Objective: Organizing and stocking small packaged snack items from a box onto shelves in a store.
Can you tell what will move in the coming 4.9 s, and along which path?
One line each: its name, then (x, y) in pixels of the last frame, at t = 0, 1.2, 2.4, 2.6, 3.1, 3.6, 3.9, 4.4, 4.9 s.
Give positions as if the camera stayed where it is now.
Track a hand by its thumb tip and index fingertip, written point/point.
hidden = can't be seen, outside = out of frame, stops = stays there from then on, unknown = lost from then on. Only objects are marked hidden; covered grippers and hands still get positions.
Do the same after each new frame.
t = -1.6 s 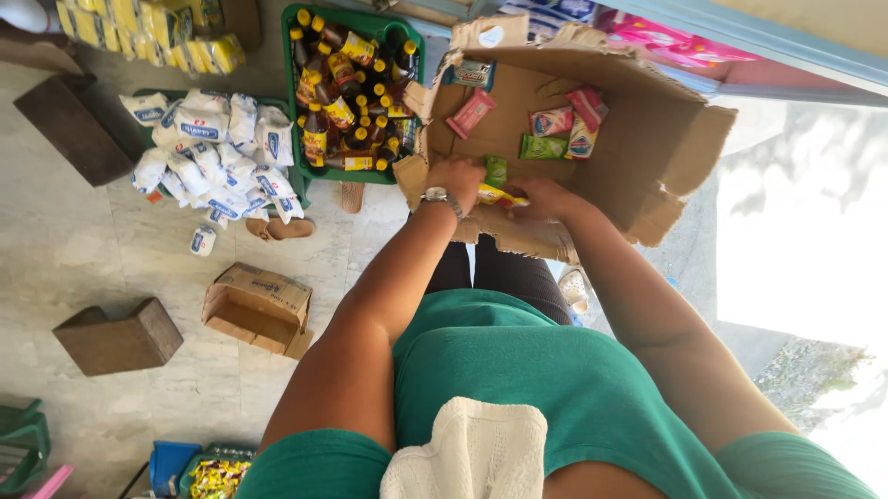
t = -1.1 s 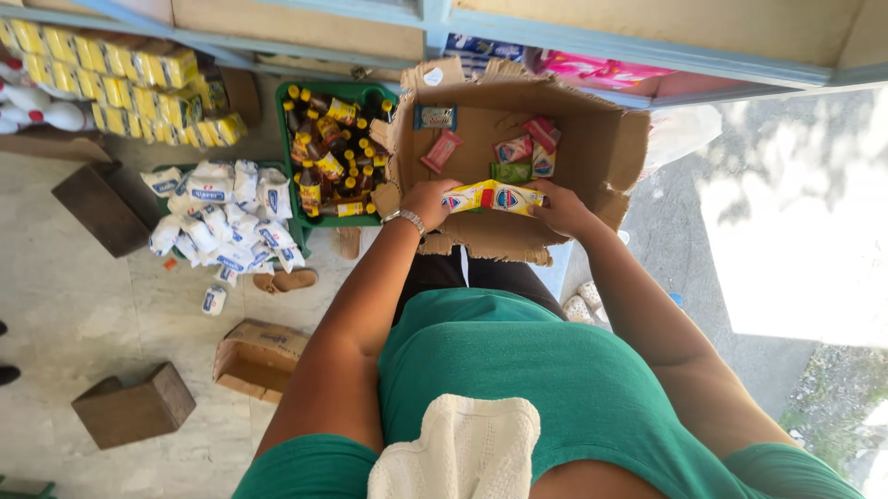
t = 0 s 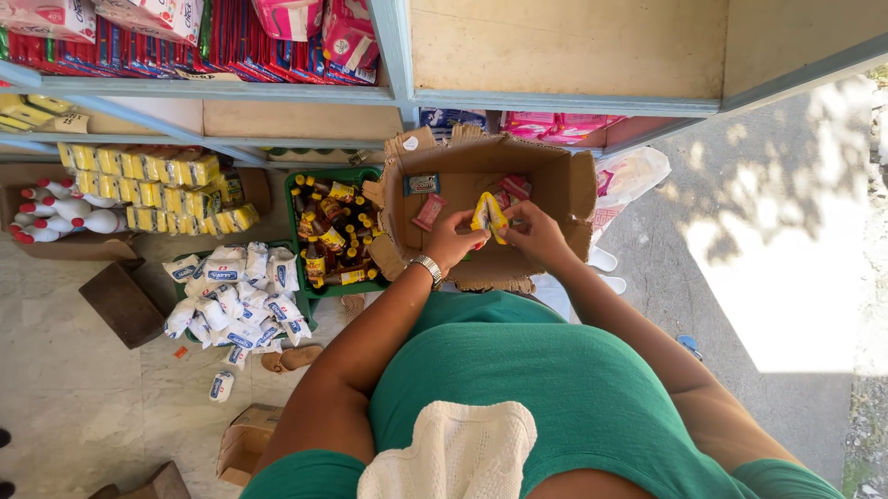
yellow Safeguard soap twin pack: (488, 215) (513, 196) (642, 57) outside hidden hidden hidden hidden hidden
left hand: (488, 234)/(479, 216) (503, 227)/(498, 194) (581, 175)/(589, 83) (613, 49)/outside unknown
right hand: (501, 234)/(506, 218) (523, 230)/(527, 195) (622, 160)/(678, 80) (665, 38)/outside outside outside outside unknown

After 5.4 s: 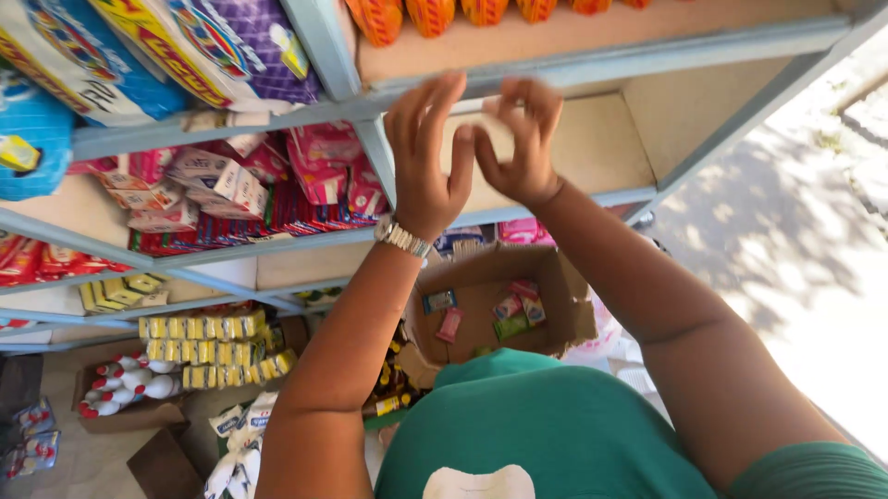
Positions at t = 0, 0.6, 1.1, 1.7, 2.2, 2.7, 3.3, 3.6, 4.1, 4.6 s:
yellow Safeguard soap twin pack: (533, 309) (533, 309) (533, 309) (533, 309) (542, 288) (539, 279) (500, 333) (506, 341) (503, 306) (495, 306)
left hand: (467, 125)/(452, 79) (439, 298)/(445, 282) (445, 308)/(441, 297) (456, 305)/(444, 293) (453, 305)/(440, 296) (456, 301)/(444, 292) (447, 327)/(443, 315) (464, 344)/(481, 318) (481, 327)/(468, 308) (467, 314)/(473, 292)
right hand: (479, 125)/(491, 104) (522, 271)/(511, 249) (522, 294)/(530, 271) (530, 291)/(532, 291) (533, 274)/(534, 279) (520, 278)/(528, 273) (514, 332)/(500, 321) (491, 333)/(484, 321) (498, 279)/(490, 261) (511, 281)/(496, 265)

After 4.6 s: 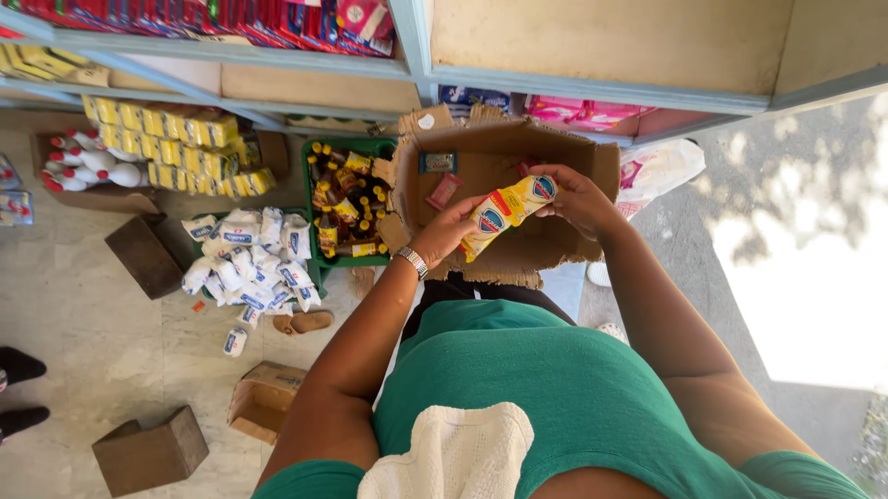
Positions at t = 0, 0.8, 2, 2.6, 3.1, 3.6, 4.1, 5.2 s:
yellow Safeguard soap twin pack: (509, 209) (512, 208) (527, 207) (573, 222) outside hidden hidden hidden
left hand: (482, 225)/(494, 198) (499, 212)/(493, 175) (507, 230)/(506, 190) (528, 261)/(525, 201) (582, 100)/outside unknown
right hand: (544, 198)/(532, 173) (529, 214)/(518, 199) (543, 219)/(539, 186) (580, 234)/(596, 164) (644, 7)/outside outside outside unknown

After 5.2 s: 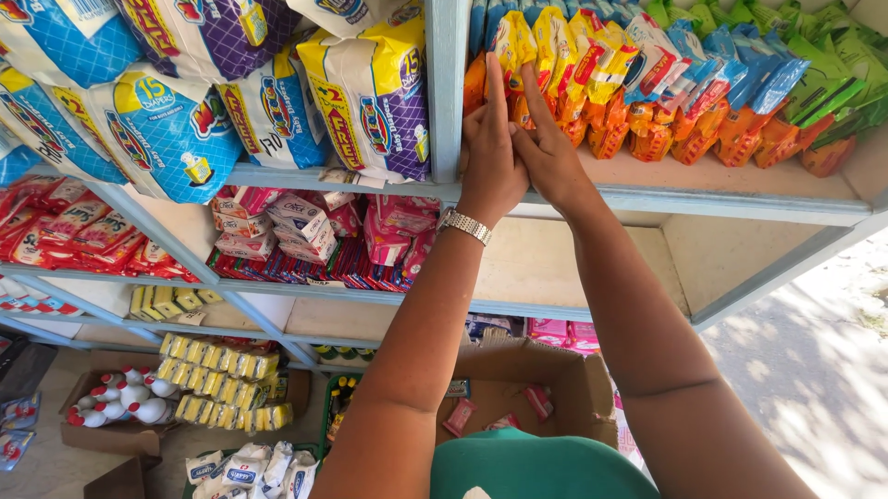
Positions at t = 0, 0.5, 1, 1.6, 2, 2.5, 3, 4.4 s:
yellow Safeguard soap twin pack: (515, 47) (508, 75) stops
small green packet: hidden hidden (491, 431) (491, 431) (491, 431) hidden hidden (511, 398)
right hand: (510, 130)/(531, 68) (524, 132)/(548, 87) unknown

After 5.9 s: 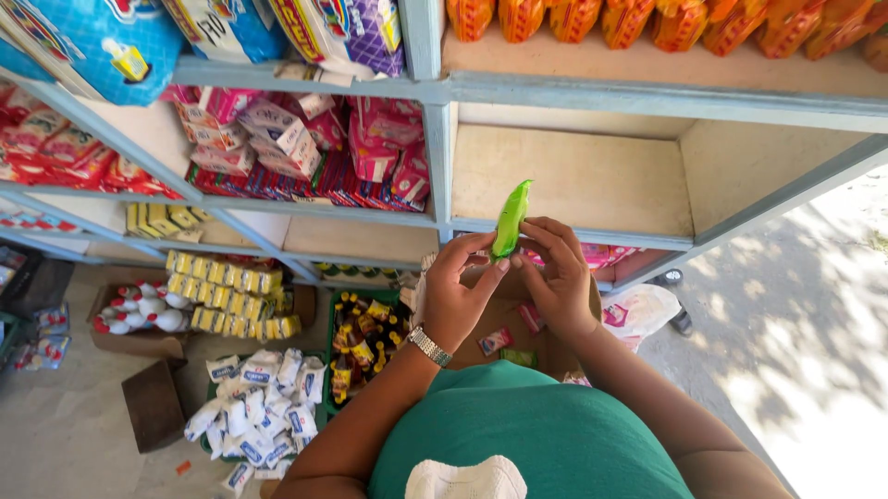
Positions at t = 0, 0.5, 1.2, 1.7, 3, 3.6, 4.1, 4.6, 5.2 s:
small green packet: (511, 220) (498, 135) outside outside outside stops
small green packet: (519, 358) (519, 358) (519, 358) (519, 358) (519, 358) (519, 358) (519, 358) (519, 358) (514, 320)
left hand: (506, 264)/(496, 235) (506, 218)/(498, 167) (518, 13)/outside outside outside (481, 228)/(474, 199) (467, 325)/(471, 315) (472, 327)/(470, 317) (471, 314)/(468, 304)
right hand: (519, 258)/(524, 227) (511, 206)/(531, 144) outside outside outside (501, 213)/(489, 194) (530, 314)/(520, 302) (533, 318)/(529, 309) (521, 327)/(521, 309)

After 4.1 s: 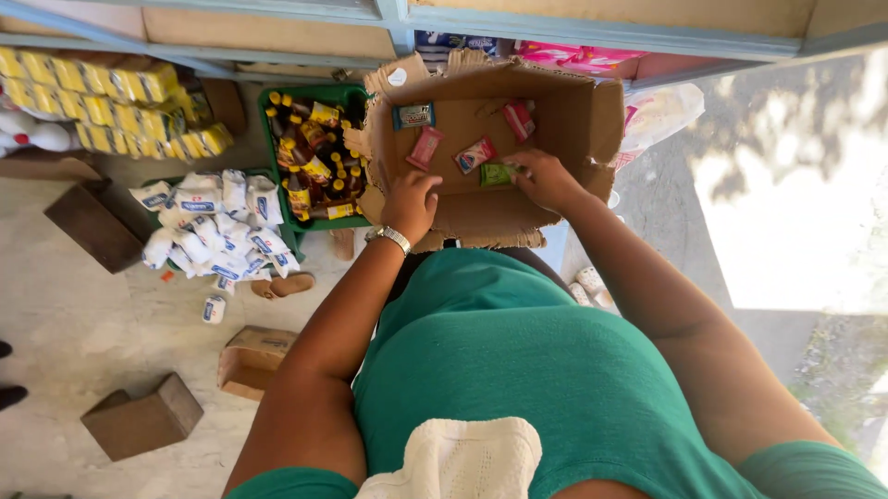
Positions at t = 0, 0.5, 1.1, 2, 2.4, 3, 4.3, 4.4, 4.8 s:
small green packet: (497, 173) (497, 173) (494, 158) (459, 178) (466, 159) (484, 165) outside hidden hidden
left hand: (433, 193)/(439, 178) (440, 189)/(437, 175) (438, 172)/(435, 158) (435, 183)/(430, 177) (440, 167)/(435, 157) (462, 173)/(456, 155) outside unknown
right hand: (515, 178)/(504, 160) (516, 163)/(512, 149) (499, 167)/(501, 144) (482, 186)/(469, 169) (490, 158)/(482, 147) (504, 195)/(498, 157) outside unknown

